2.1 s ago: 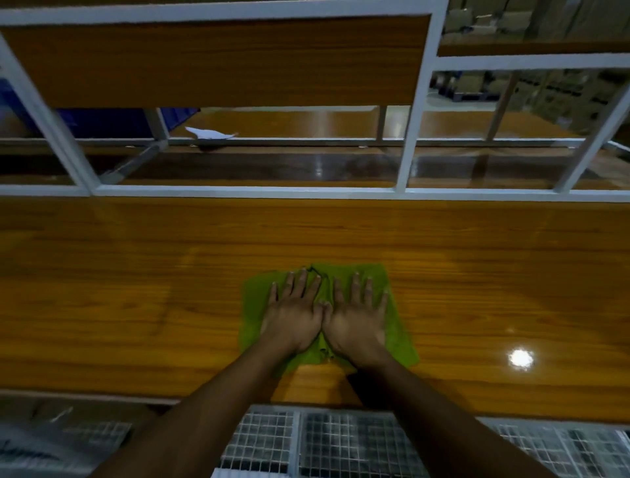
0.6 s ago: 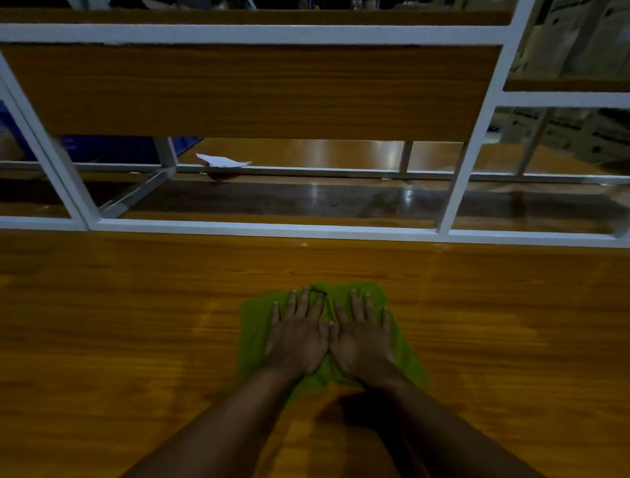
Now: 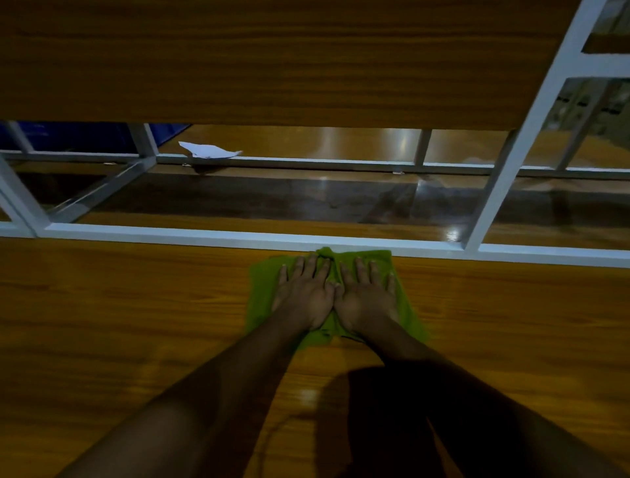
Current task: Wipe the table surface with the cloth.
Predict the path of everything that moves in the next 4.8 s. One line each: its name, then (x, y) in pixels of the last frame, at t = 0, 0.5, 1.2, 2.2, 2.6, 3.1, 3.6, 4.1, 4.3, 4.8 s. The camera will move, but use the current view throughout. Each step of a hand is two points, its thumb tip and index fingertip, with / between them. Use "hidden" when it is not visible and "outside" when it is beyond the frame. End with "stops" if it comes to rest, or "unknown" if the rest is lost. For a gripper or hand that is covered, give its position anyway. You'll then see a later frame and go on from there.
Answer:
green cloth: (334, 296) (361, 295) (209, 287) (282, 347) (281, 293) (236, 304) (164, 381) (215, 459) (265, 436) (271, 351)
left hand: (333, 279)/(326, 257) (360, 281)/(359, 259) (201, 274)/(207, 252) (282, 327)/(284, 296) (277, 279)/(279, 257) (231, 290)/(236, 265) (160, 361)/(171, 322) (210, 445)/(223, 375) (264, 411)/(266, 358) (266, 330)/(271, 297)
right hand: (337, 282)/(344, 258) (362, 282)/(375, 262) (203, 276)/(221, 255) (283, 331)/(300, 301) (278, 281)/(293, 260) (232, 293)/(252, 269) (154, 370)/(186, 329) (217, 441)/(242, 385) (265, 416)/(287, 366) (266, 334)/(290, 302)

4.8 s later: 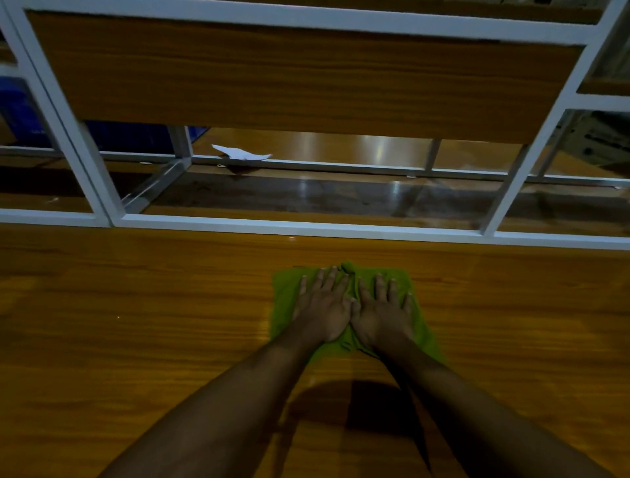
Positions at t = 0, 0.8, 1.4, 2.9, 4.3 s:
green cloth: (352, 311) (255, 369) outside outside (77, 427)
left hand: (351, 294)/(346, 271) (253, 354)/(251, 318) (340, 475)/(329, 406) (197, 475)/(194, 412) (68, 403)/(87, 358)
right hand: (351, 297)/(362, 274) (254, 360)/(270, 323) outside/(352, 418) outside/(214, 422) (64, 411)/(104, 361)

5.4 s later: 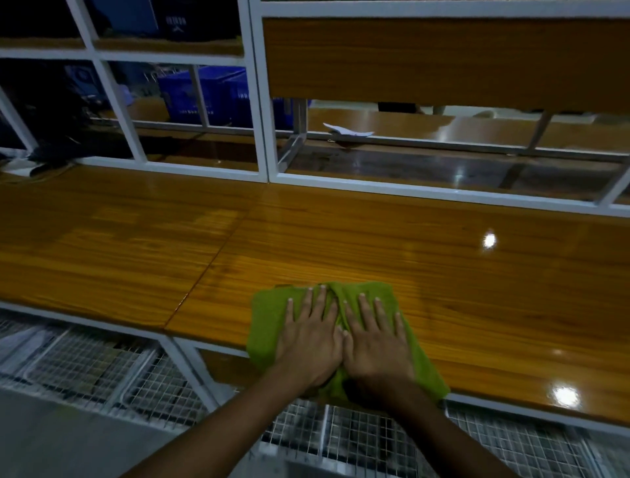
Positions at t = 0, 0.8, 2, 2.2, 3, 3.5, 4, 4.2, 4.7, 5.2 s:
green cloth: (343, 340) (259, 318) (280, 230) (283, 222) (295, 207) (347, 212) (417, 219) (452, 223) (471, 227) (382, 215)
left hand: (343, 325)/(334, 294) (259, 303)/(263, 277) (280, 216)/(280, 202) (283, 209)/(279, 195) (295, 197)/(288, 184) (347, 200)/(333, 189) (419, 207)/(401, 194) (456, 211)/(435, 197) (472, 215)/(463, 202) (381, 205)/(381, 193)
right hand: (346, 329)/(346, 295) (255, 306)/(272, 277) (282, 219)/(293, 205) (284, 211)/(295, 198) (298, 197)/(305, 187) (352, 201)/(355, 191) (423, 208)/(430, 199) (459, 213)/(466, 202) (474, 215)/(490, 206) (383, 205)/(400, 195)

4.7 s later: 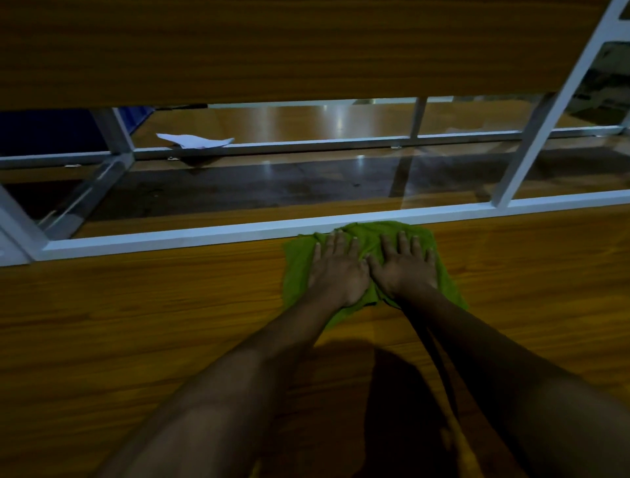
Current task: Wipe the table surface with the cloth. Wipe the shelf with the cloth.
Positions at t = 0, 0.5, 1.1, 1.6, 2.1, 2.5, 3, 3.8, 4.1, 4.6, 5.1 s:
green cloth: (368, 269) (244, 279) (94, 310) (49, 397) outside outside outside outside outside (89, 417) (63, 307)
left hand: (365, 256)/(353, 235) (235, 269)/(236, 244) (80, 296)/(86, 268) (33, 379)/(35, 336) (83, 464)/(81, 398) outside outside outside/(259, 474) outside/(217, 411) (82, 390)/(93, 343) (34, 282)/(61, 271)
right hand: (369, 254)/(387, 233) (240, 265)/(267, 240) (83, 299)/(115, 267) (35, 386)/(80, 332) (87, 471)/(145, 388) outside outside outside outside/(248, 411) (53, 413)/(139, 344) (55, 296)/(91, 261)

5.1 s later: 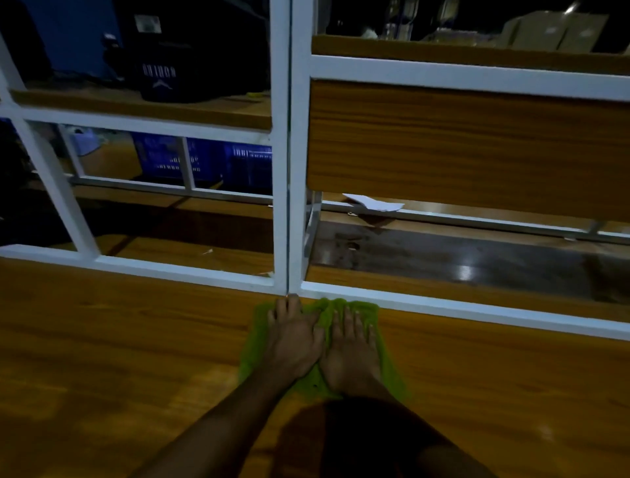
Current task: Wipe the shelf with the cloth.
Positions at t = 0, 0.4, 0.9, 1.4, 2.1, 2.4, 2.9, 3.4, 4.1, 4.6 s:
green cloth: (323, 347) (310, 333) (296, 300) (302, 267) (305, 265) (300, 284) (296, 164) (306, 57) (332, 126) (334, 77)
left hand: (319, 323)/(319, 313) (304, 326)/(294, 312) (281, 289)/(287, 289) (290, 257)/(290, 251) (291, 263)/(295, 255) (290, 284)/(294, 278) (281, 153)/(281, 149) (286, 47)/(287, 44) (303, 101)/(305, 96) (350, 100)/(344, 81)
right hand: (320, 336)/(337, 308) (325, 305)/(319, 303) (305, 288)/(305, 282) (309, 263)/(305, 261) (304, 267)/(299, 264) (304, 285)/(300, 284) (305, 168)/(302, 162) (314, 69)/(313, 49) (346, 110)/(348, 122) (351, 88)/(350, 59)

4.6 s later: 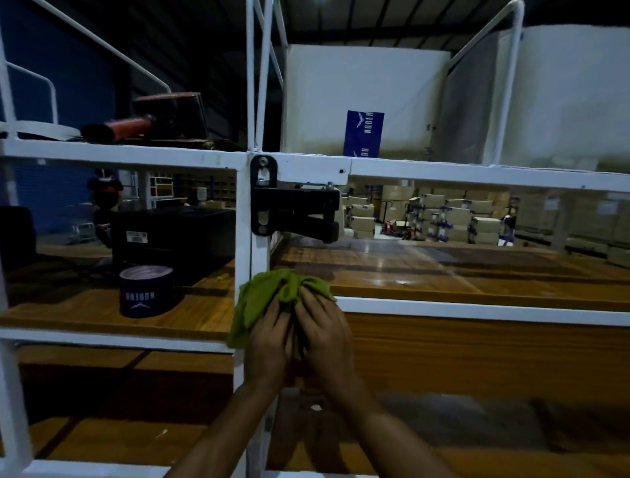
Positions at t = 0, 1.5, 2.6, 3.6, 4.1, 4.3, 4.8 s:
green cloth: (283, 306) (396, 313) (367, 282) (412, 298) (393, 296) (427, 303) (413, 304)
left hand: (297, 320)/(292, 301) (396, 322)/(401, 307) (379, 300)/(369, 265) (415, 300)/(397, 279) (394, 286)/(376, 280) (427, 304)/(409, 284) (408, 305)/(383, 282)
right hand: (296, 319)/(294, 296) (416, 325)/(412, 307) (386, 294)/(382, 290) (416, 312)/(422, 290) (397, 299)/(400, 284) (435, 311)/(439, 287) (413, 281)/(414, 283)

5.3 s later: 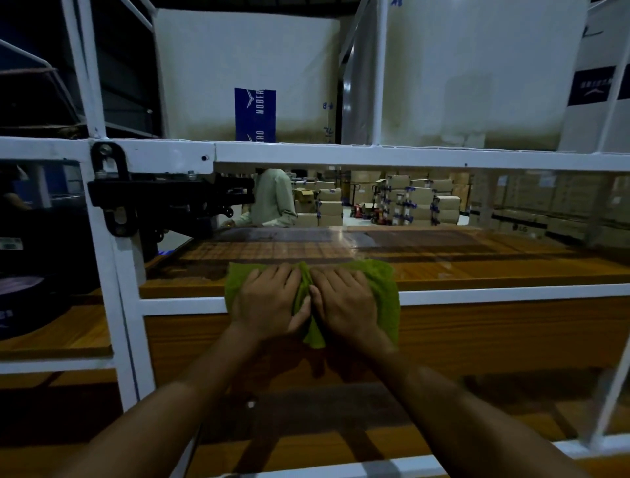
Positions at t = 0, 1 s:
green cloth: (313, 299) (454, 300)
left hand: (307, 294)/(291, 273) (449, 299)/(437, 266)
right hand: (312, 283)/(314, 272) (455, 295)/(457, 268)

